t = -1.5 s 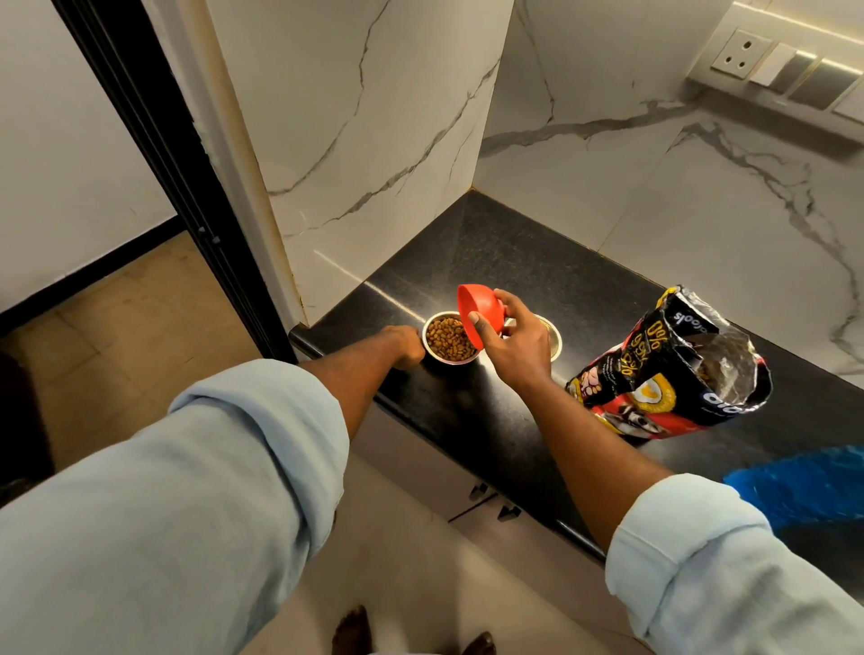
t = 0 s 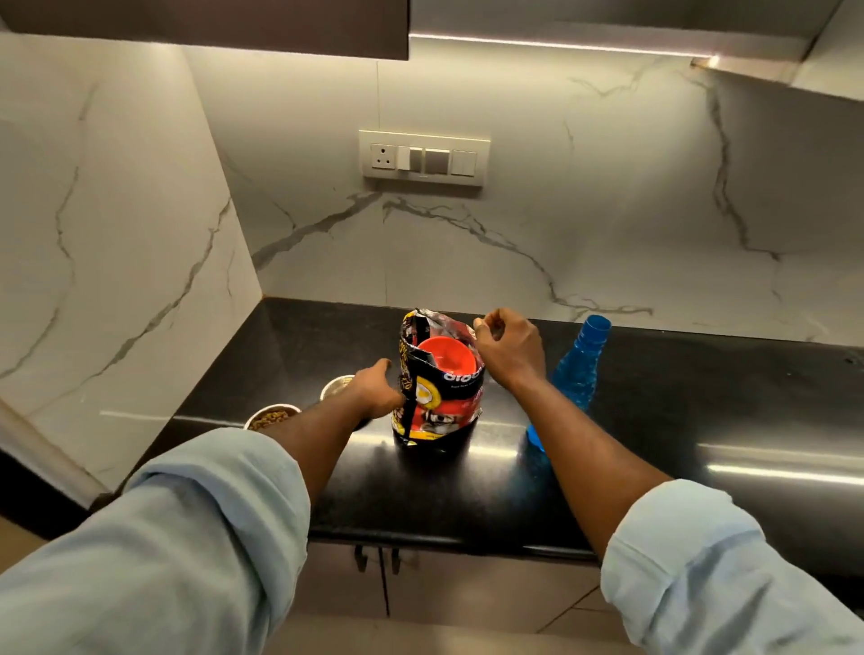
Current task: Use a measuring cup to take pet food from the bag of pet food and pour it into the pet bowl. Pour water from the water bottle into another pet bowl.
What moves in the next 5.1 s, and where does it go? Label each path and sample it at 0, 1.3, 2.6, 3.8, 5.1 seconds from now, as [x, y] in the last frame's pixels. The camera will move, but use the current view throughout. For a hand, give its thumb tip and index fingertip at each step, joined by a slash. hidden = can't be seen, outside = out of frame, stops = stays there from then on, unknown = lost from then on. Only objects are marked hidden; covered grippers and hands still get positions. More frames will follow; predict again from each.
black and red pet food bag: [437, 385] [452, 359] [454, 350] stops
blue plastic water bottle: [572, 381] [572, 381] [566, 388] [425, 408] [416, 437]
left hand: [407, 401]/[387, 364] [446, 395]/[420, 353] [510, 443]/[480, 419] [383, 428]/[363, 421] [364, 442]/[330, 422]
right hand: [478, 320]/[485, 332] [453, 400]/[483, 359] [544, 434]/[586, 417] [401, 444]/[428, 382] [401, 457]/[411, 396]

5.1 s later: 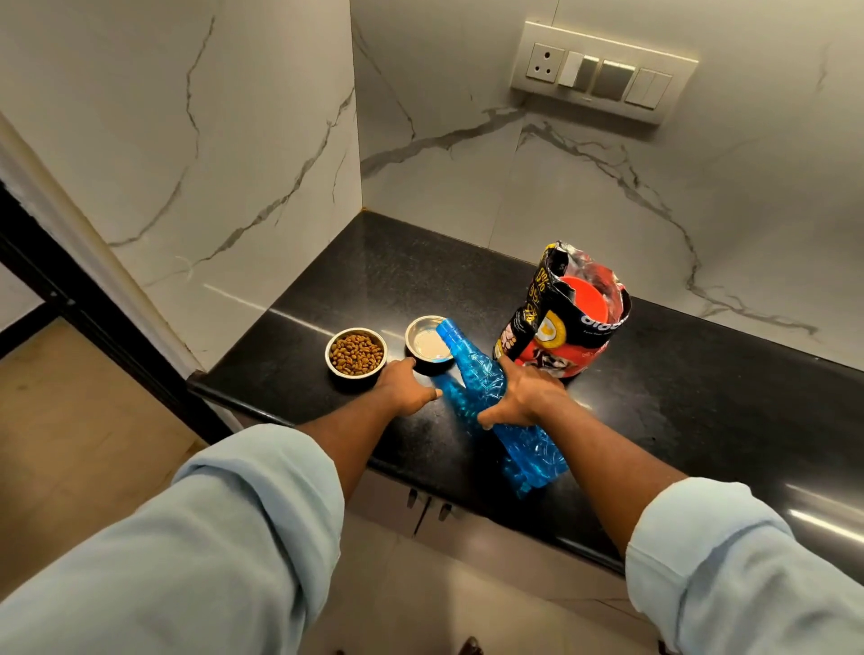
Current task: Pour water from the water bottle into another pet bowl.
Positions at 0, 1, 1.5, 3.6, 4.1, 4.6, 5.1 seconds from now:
left hand: [442, 394]/[410, 362] [438, 408]/[412, 374] [441, 408]/[412, 370] [418, 362]/[399, 353] unknown
right hand: [481, 423]/[502, 358] [480, 429]/[500, 373] [480, 432]/[501, 378] [480, 431]/[501, 382] [481, 430]/[502, 378] stops

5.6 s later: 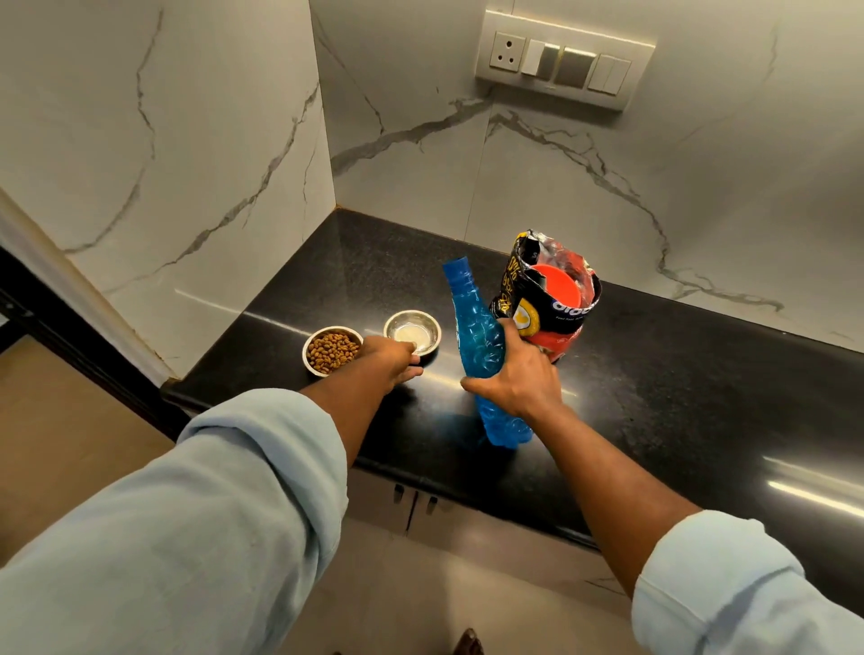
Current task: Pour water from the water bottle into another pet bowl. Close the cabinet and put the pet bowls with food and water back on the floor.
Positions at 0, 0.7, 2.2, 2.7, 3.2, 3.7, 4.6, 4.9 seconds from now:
blue plastic water bottle: [483, 355] [586, 386] [650, 390] stops
left hand: [417, 348]/[411, 351] [503, 379]/[491, 383] [627, 349]/[612, 341] [724, 311]/[709, 285] outside outside outside outside
right hand: [460, 380]/[499, 319] [548, 409]/[601, 366] [742, 378]/[755, 386] outside unknown

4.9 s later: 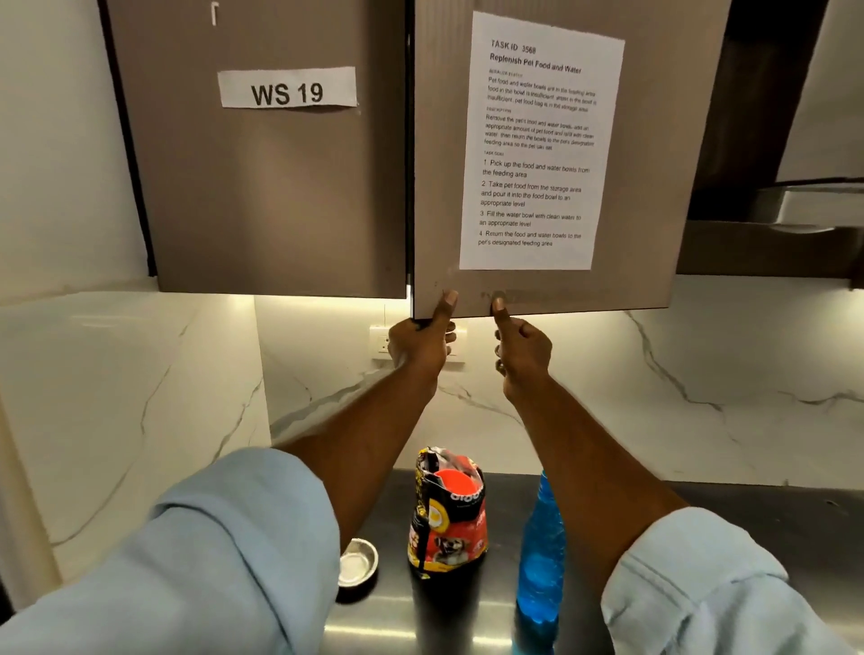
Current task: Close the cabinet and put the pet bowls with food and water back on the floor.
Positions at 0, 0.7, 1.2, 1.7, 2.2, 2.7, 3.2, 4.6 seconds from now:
steel bowl of kibble: hidden hidden [278, 598] [278, 598] [278, 598] [273, 605] [274, 608] outside
steel water bowl: [354, 563] [354, 563] [354, 563] [354, 563] [354, 563] [351, 565] [350, 568] outside
brown cabinet door with instruction sheet: [553, 146] [552, 164] [533, 214] [533, 214] hidden hidden hidden hidden
left hand: [454, 293]/[451, 319] [442, 291]/[453, 324] [376, 339]/[382, 359] [277, 514]/[262, 542] [257, 615]/[243, 626] [255, 610]/[251, 616] [250, 619]/[249, 619] outside
right hand: [497, 303]/[496, 335] [479, 296]/[473, 325] [406, 350]/[409, 370] [340, 505]/[346, 511] [361, 563]/[375, 559] [367, 564]/[374, 559] [371, 570]/[371, 560] outside

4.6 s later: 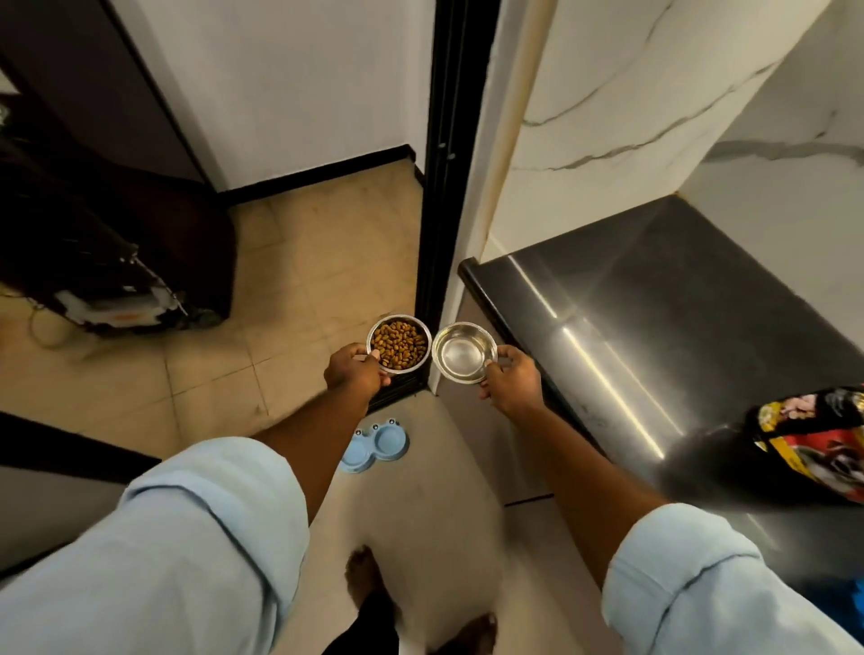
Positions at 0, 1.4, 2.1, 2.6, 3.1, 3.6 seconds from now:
steel bowl of kibble: [398, 344] [355, 438] [349, 459] stops
steel water bowl: [464, 352] [409, 431] [393, 447] [388, 441] stops
left hand: [375, 354]/[369, 350] [338, 443]/[337, 442] [336, 463]/[336, 462] stops
right hand: [492, 367]/[489, 359] [424, 433]/[426, 426] [404, 449]/[404, 444] [398, 444]/[399, 437] [396, 443]/[397, 439] [389, 443]/[401, 439]

